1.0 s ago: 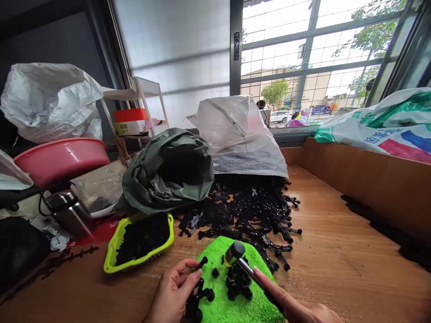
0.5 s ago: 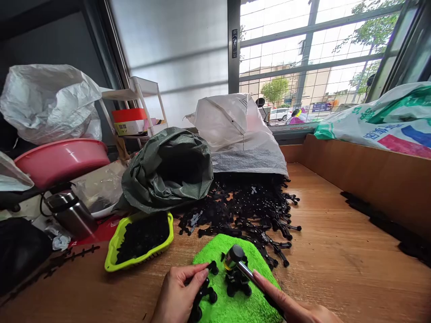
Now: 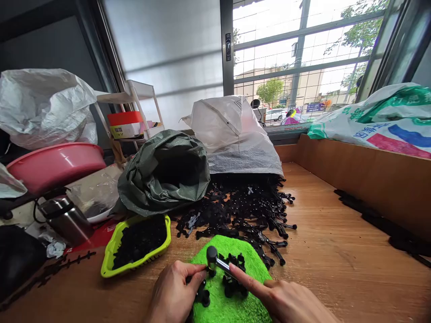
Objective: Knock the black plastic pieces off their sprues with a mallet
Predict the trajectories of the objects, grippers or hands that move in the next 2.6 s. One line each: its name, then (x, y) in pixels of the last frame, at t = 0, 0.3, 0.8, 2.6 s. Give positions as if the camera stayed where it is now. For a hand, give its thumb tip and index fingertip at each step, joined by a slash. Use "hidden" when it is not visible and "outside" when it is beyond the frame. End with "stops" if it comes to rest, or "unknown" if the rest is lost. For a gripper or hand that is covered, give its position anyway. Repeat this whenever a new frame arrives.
small mallet with metal handle: (222, 264) (221, 266) (228, 251) (245, 240)
black plastic sprue with round pieces: (202, 289) (201, 291) (191, 264) (213, 239)
left hand: (205, 270)/(208, 267) (205, 271)/(209, 270) (192, 264)/(192, 256) (217, 235)/(206, 232)
right hand: (275, 299)/(233, 265) (275, 305)/(231, 265) (278, 286)/(238, 254) (284, 276)/(255, 243)

